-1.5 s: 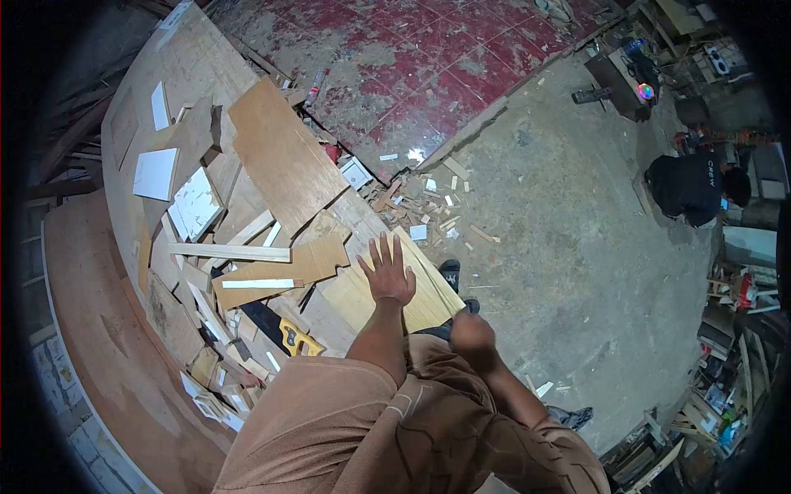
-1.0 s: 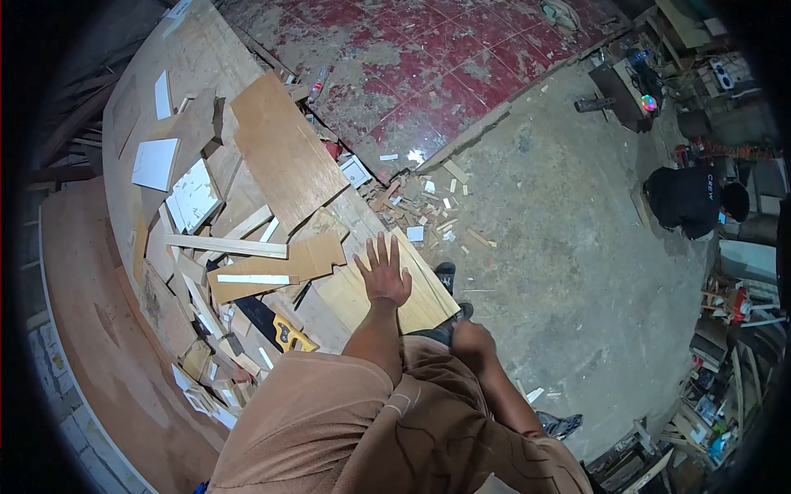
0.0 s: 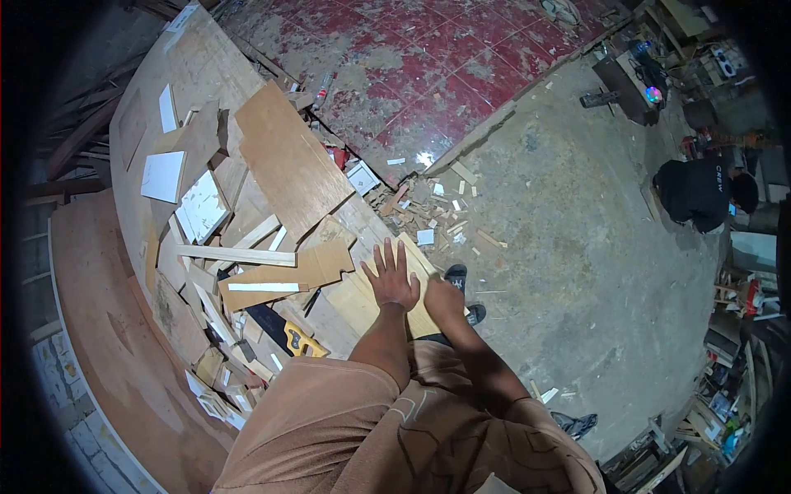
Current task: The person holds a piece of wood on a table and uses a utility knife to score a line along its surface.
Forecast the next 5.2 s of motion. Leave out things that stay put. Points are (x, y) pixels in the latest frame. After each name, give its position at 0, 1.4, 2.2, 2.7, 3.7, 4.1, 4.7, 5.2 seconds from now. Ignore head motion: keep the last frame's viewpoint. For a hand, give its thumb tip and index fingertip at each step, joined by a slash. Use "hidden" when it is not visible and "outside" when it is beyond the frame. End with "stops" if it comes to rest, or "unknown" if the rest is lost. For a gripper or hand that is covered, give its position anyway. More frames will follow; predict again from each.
utility knife: (434, 277) (463, 321) (470, 317) (435, 280) (430, 272) (451, 307) (450, 304) (460, 324)
left hand: (414, 276)/(399, 242) (413, 277)/(399, 242) (412, 276)/(399, 242) (414, 277)/(399, 243) (402, 248)/(394, 223) stops
right hand: (431, 282)/(435, 283) (462, 329)/(464, 328) (468, 331)/(471, 331) (434, 286)/(438, 286) (428, 279)/(431, 281) (451, 317)/(450, 315) (449, 313)/(451, 314) (457, 329)/(461, 333)

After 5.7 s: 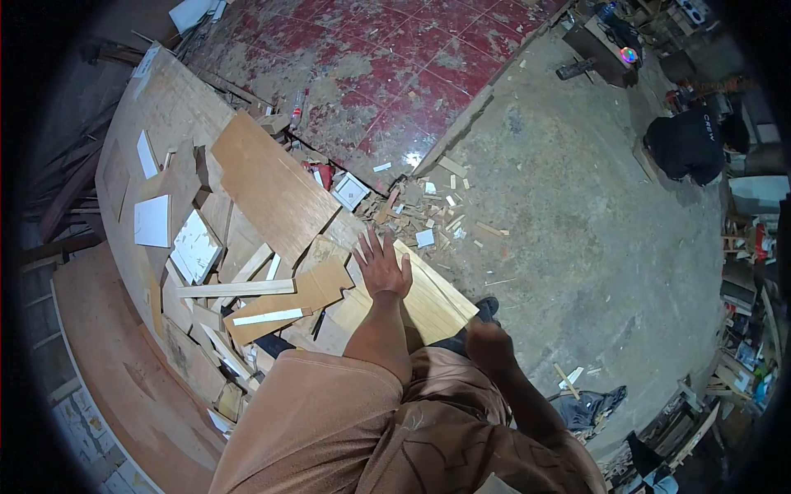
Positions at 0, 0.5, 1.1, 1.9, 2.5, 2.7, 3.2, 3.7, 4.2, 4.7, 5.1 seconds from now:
utility knife: (472, 320) (458, 306) (451, 304) (432, 277) (433, 278) (464, 314) (448, 294) (438, 282) (436, 279) (469, 322) (452, 296)
right hand: (470, 327)/(474, 329) (461, 315)/(461, 315) (454, 315)/(455, 315) (436, 288)/(436, 288) (436, 288)/(438, 288) (464, 325)/(468, 325) (451, 305)/(451, 306) (441, 294)/(443, 294) (439, 290)/(440, 290) (469, 329)/(475, 334) (452, 309)/(452, 308)

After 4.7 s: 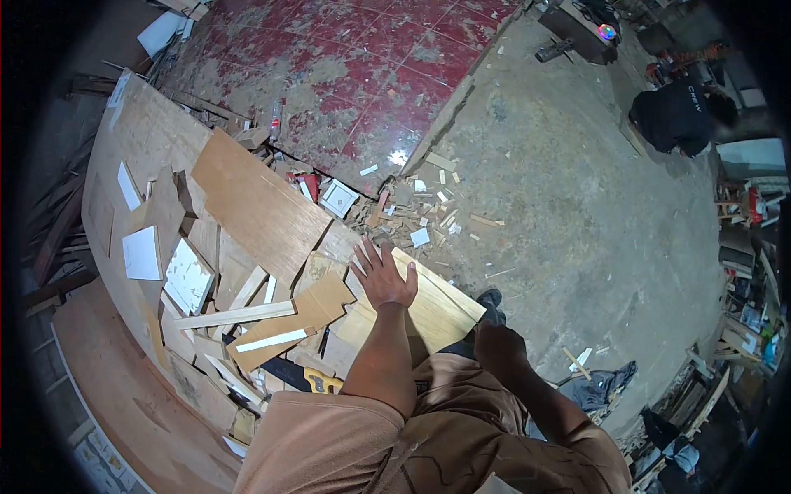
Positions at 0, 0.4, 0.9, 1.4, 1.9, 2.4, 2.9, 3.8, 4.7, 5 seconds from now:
utility knife: (478, 325) (457, 299) (444, 288) (440, 284) (440, 287) (453, 298) (457, 305) (477, 314) (442, 286) (480, 320)
right hand: (479, 332)/(486, 336) (459, 312)/(459, 312) (445, 298)/(448, 304) (445, 294)/(445, 295) (442, 297)/(444, 298) (456, 310)/(457, 312) (461, 316)/(463, 318) (480, 330)/(480, 327) (447, 299)/(449, 299) (484, 333)/(485, 335)

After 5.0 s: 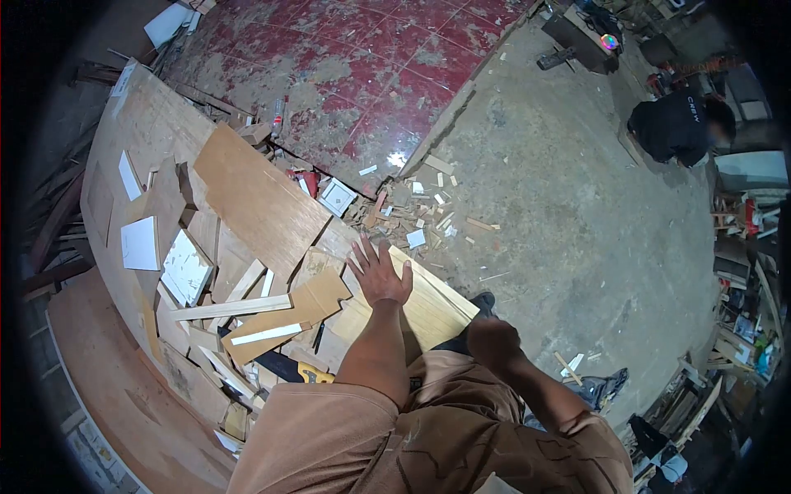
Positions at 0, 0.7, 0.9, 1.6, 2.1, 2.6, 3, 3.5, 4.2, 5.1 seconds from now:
utility knife: (473, 319) (441, 288) (464, 311) (472, 317) (454, 294) (451, 295) (451, 300) (455, 302) (447, 291) (437, 285)
right hand: (477, 331)/(478, 334) (445, 305)/(448, 307) (468, 321)/(470, 323) (476, 332)/(477, 333) (455, 308)/(461, 300) (456, 309)/(456, 298) (457, 310)/(457, 303) (454, 311)/(459, 305) (451, 300)/(454, 295) (440, 294)/(443, 293)

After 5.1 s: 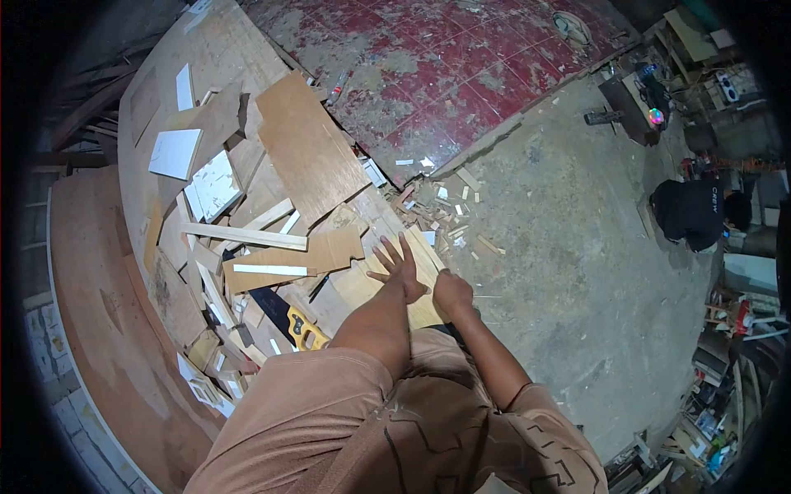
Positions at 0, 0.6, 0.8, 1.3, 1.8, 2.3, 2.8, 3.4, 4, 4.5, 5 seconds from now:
utility knife: (442, 272) (456, 296) (471, 311) (454, 291) (445, 279) (444, 272) (446, 278) (443, 272) (442, 272) (442, 272) (455, 288)
right hand: (443, 280)/(445, 281) (457, 307)/(460, 305) (472, 320)/(474, 319) (454, 302)/(454, 302) (446, 288)/(446, 289) (443, 286)/(444, 287) (446, 286)/(446, 287) (443, 282)/(444, 282) (442, 284)/(442, 284) (442, 284)/(443, 286) (455, 301)/(455, 302)

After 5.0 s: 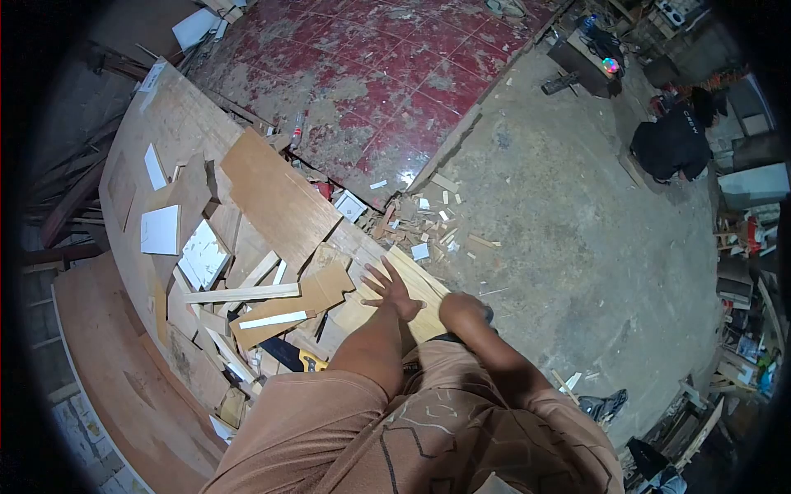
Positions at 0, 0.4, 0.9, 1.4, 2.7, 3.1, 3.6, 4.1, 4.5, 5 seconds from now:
utility knife: (446, 296) (466, 314) (468, 317) (452, 306) (465, 313) (448, 294) (468, 290) (445, 286) (446, 300) (450, 301)
left hand: (423, 304)/(382, 259) (423, 304)/(381, 259) (423, 304)/(380, 259) (424, 305)/(381, 259) (424, 304)/(382, 258) (424, 305)/(383, 258) (419, 290)/(380, 259) (399, 267)/(378, 246) stops
right hand: (448, 309)/(450, 309) (467, 329)/(468, 328) (467, 327)/(468, 327) (455, 317)/(457, 315) (466, 327)/(467, 328) (449, 304)/(453, 296) (465, 287)/(472, 285) (440, 286)/(443, 289) (446, 310)/(451, 306) (451, 307)/(454, 305)

